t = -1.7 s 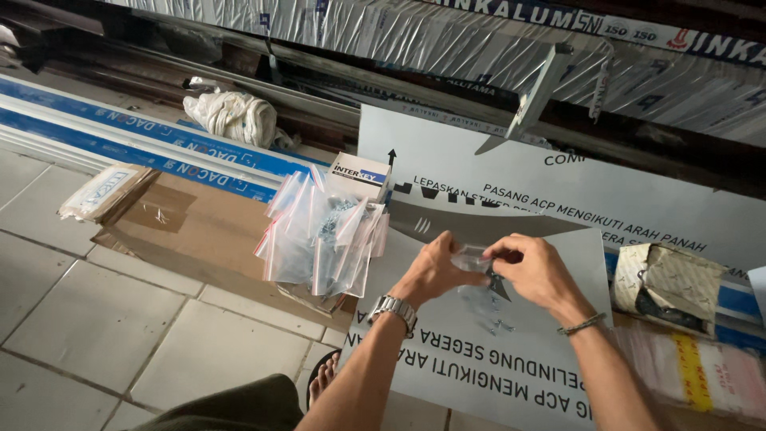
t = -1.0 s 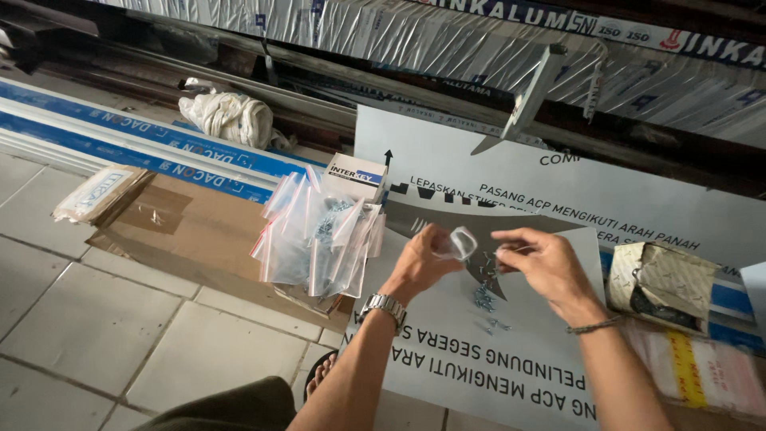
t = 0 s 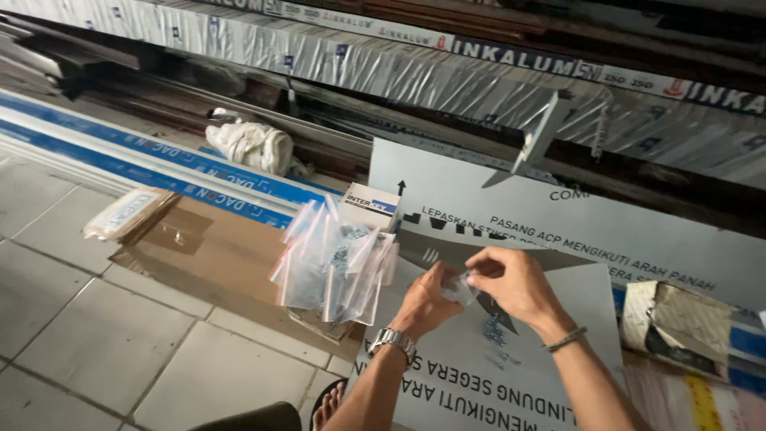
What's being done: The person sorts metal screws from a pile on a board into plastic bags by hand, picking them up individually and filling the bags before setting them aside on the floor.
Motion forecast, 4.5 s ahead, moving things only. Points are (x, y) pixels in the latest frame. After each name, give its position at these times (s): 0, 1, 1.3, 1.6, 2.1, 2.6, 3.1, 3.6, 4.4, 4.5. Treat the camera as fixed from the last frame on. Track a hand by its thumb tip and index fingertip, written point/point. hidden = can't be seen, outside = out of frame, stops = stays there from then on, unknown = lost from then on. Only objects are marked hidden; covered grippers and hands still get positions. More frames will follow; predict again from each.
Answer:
small metal screws: hidden hidden hidden hidden hidden hidden (515, 363) (485, 279) hidden hidden
right hand: (474, 281)/(466, 267) (511, 341)/(511, 340) (503, 348)/(502, 344) (513, 344)/(504, 343) (477, 276)/(473, 265) (521, 338)/(519, 323) (518, 367)/(518, 365) (491, 283)/(487, 280) (504, 311)/(505, 291) (496, 331)/(500, 299)

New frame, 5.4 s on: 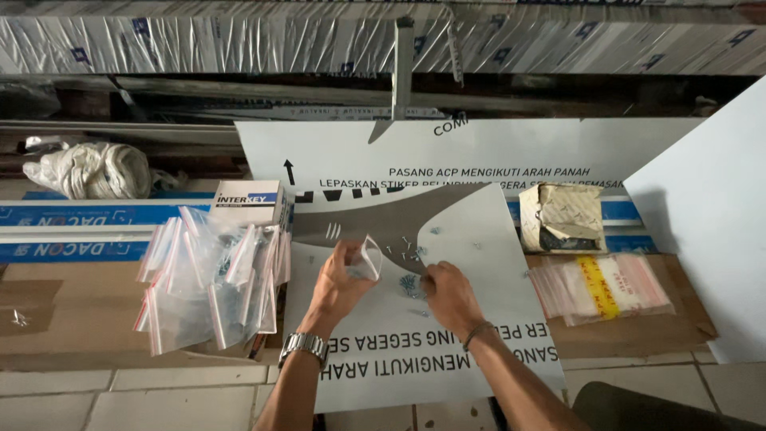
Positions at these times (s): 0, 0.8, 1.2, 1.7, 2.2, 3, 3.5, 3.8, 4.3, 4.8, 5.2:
left hand: (379, 283)/(362, 250) (377, 281)/(363, 246) (377, 281)/(364, 242) (368, 276)/(358, 245) (363, 266)/(351, 240) (362, 274)/(360, 246) (366, 276)/(357, 242) (369, 273)/(357, 245) (368, 274)/(358, 245) (369, 276)/(358, 249) (362, 277)/(354, 252)
right hand: (424, 282)/(425, 284) (423, 250)/(427, 258) (372, 244)/(373, 240) (362, 246)/(364, 245) (415, 290)/(414, 266) (442, 286)/(432, 292) (425, 283)/(412, 266) (424, 286)/(417, 282) (418, 284)/(412, 285) (424, 261)/(420, 254) (363, 251)/(364, 250)

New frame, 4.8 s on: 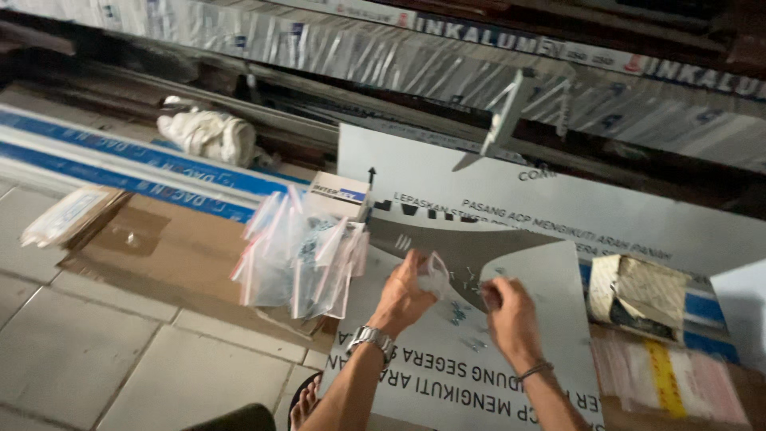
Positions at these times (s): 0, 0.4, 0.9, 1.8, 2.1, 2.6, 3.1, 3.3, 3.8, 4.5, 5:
right hand: (488, 297)/(485, 289) (439, 270)/(439, 269) (434, 279)/(432, 276) (476, 360)/(487, 346) (478, 349)/(483, 350) (475, 346)/(466, 349) (469, 344)/(461, 335) (476, 337)/(477, 322) (479, 340)/(477, 346) (438, 273)/(441, 279) (434, 277)/(436, 286)

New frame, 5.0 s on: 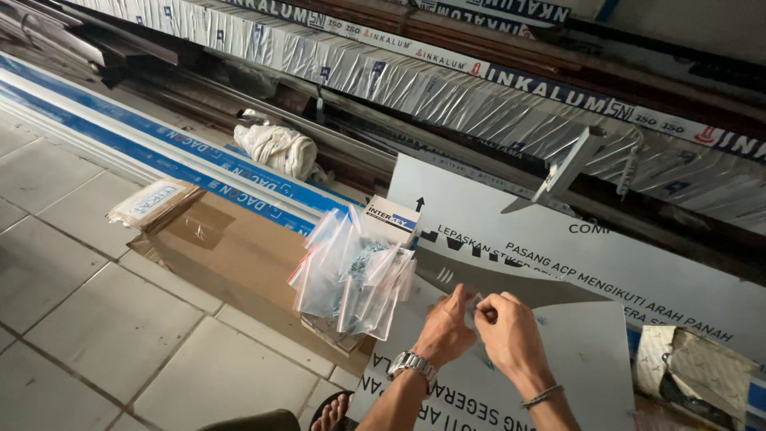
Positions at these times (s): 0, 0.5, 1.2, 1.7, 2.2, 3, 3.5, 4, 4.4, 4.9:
right hand: (479, 313)/(480, 322) (477, 309)/(476, 303) (509, 363)/(514, 360) (509, 367)/(499, 349) (506, 365)/(504, 370) (511, 318)/(510, 319) (477, 308)/(474, 311) (482, 308)/(476, 301) (497, 379)/(504, 362) (506, 361)/(509, 364)

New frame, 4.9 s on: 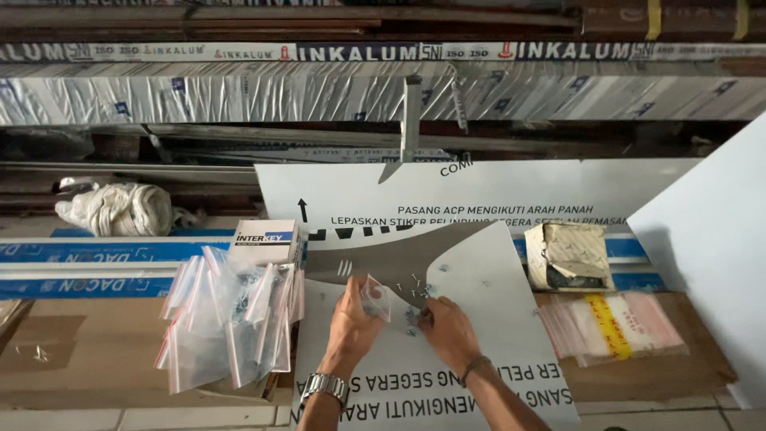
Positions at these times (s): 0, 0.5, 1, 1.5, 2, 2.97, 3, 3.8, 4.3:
small metal screws: hidden hidden hidden hidden (428, 315) (386, 277) (383, 280) hidden hidden
left hand: (383, 316)/(374, 294) (381, 316)/(374, 294) (379, 315)/(370, 293) (379, 316)/(372, 291) (380, 317)/(370, 288) (388, 314)/(369, 273) (388, 315)/(368, 271) (387, 314)/(373, 293) (398, 318)/(373, 290)
right hand: (424, 321)/(427, 322) (429, 328)/(434, 327) (423, 331)/(413, 333) (437, 327)/(421, 329) (429, 320)/(429, 311) (389, 285)/(387, 275) (386, 287)/(383, 277) (382, 294)/(378, 294) (385, 302)/(382, 300)

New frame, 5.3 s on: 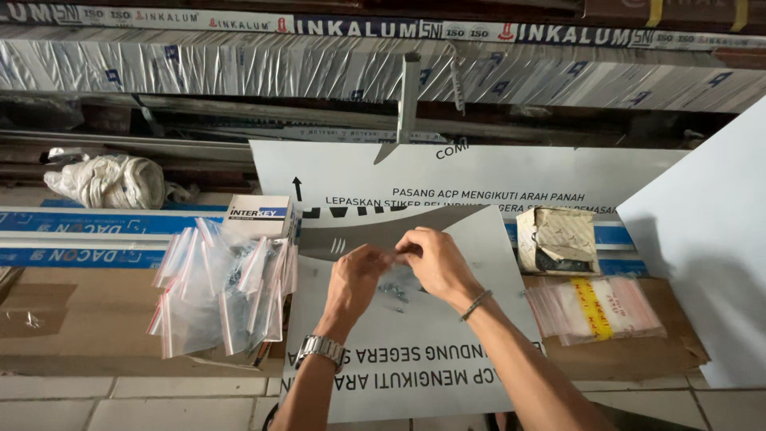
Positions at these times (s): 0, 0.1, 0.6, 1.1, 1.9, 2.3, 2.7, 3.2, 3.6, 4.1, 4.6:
small clear zip bag: (394, 278) (394, 277) (394, 273) (392, 278) (398, 277) (397, 278) (394, 279) (282, 219) (224, 256) (240, 256) (240, 256)
left hand: (390, 259)/(390, 257) (388, 258)/(391, 257) (385, 253)/(387, 253) (387, 255)/(386, 257) (390, 259)/(389, 264) (385, 265)/(382, 271) (380, 260)/(380, 266) (246, 206)/(255, 202) (189, 260)/(199, 266) (204, 238)/(186, 221) (362, 313)/(354, 307)
right hand: (403, 258)/(396, 255) (403, 256)/(395, 257) (396, 250)/(401, 251) (404, 254)/(410, 256) (421, 257)/(419, 261) (424, 261)/(426, 264) (410, 263)/(416, 261) (429, 273)/(434, 268) (452, 278)/(452, 269) (572, 260)/(586, 221) (542, 272)/(550, 204)

